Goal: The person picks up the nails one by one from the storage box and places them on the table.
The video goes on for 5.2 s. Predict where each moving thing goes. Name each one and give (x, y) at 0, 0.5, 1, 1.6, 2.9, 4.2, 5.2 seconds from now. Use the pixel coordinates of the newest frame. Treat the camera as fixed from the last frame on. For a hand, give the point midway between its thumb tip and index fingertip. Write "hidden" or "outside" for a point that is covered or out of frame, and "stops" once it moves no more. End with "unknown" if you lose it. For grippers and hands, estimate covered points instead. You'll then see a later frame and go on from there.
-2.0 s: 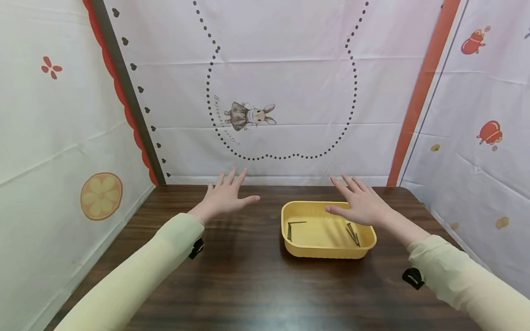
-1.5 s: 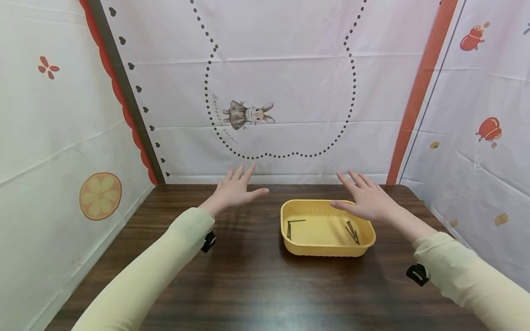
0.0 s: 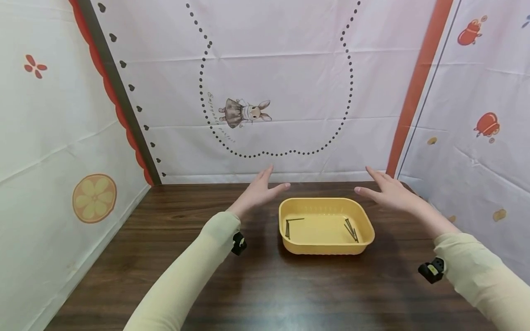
right hand: (359, 178) (366, 178) (368, 182) (370, 191) (361, 214) (362, 215) (360, 219)

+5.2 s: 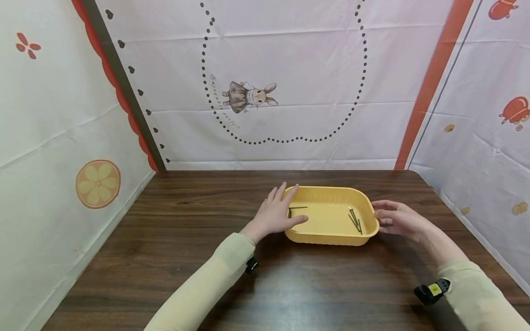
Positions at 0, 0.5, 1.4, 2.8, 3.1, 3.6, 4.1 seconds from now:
yellow plastic storage box: (331, 215) (328, 216) (322, 216) (321, 217) (318, 219) (312, 221) (306, 223)
right hand: (369, 211) (365, 211) (362, 211) (361, 212) (357, 213) (352, 214) (347, 215)

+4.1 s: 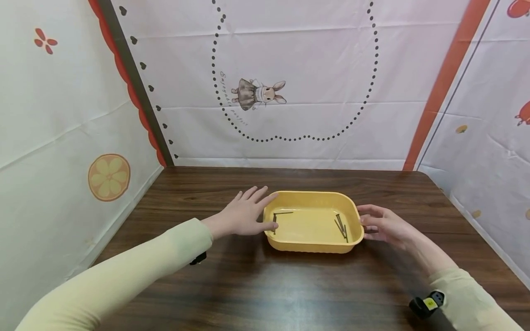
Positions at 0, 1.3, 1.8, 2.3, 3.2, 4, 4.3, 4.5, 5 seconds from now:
yellow plastic storage box: (313, 222) (300, 226) (296, 226) stops
right hand: (354, 215) (343, 219) stops

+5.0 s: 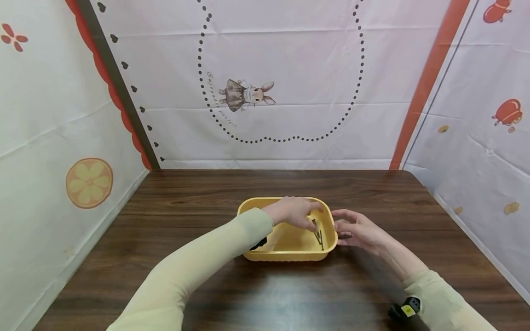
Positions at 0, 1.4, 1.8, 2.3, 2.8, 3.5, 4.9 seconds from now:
thin dark metal nail: (317, 233) (317, 233) (317, 233) (320, 235) hidden hidden (314, 217)
left hand: (318, 222) (314, 231) (318, 229) (321, 229) (320, 232) (316, 232) (306, 213)

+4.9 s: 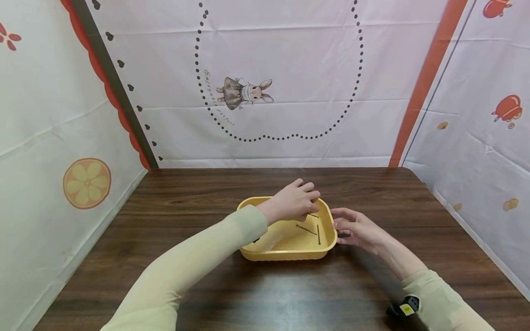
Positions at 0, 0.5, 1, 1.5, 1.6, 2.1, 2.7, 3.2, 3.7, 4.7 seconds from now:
thin dark metal nail: (313, 216) (305, 201) (292, 190) (278, 190) (275, 190) (261, 189) (243, 198) hidden hidden (184, 223)
left hand: (305, 211) (293, 198) (283, 191) (272, 192) (269, 191) (251, 193) (232, 201) (217, 210) (204, 223) (180, 227)

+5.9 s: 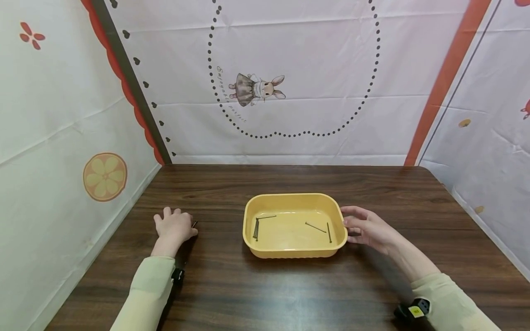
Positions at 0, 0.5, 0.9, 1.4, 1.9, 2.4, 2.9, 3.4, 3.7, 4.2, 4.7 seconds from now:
left hand: (189, 230) (190, 230) (188, 223) (188, 221) (193, 209) (207, 194) (219, 181) (232, 173) (243, 170) (256, 165) (267, 163)

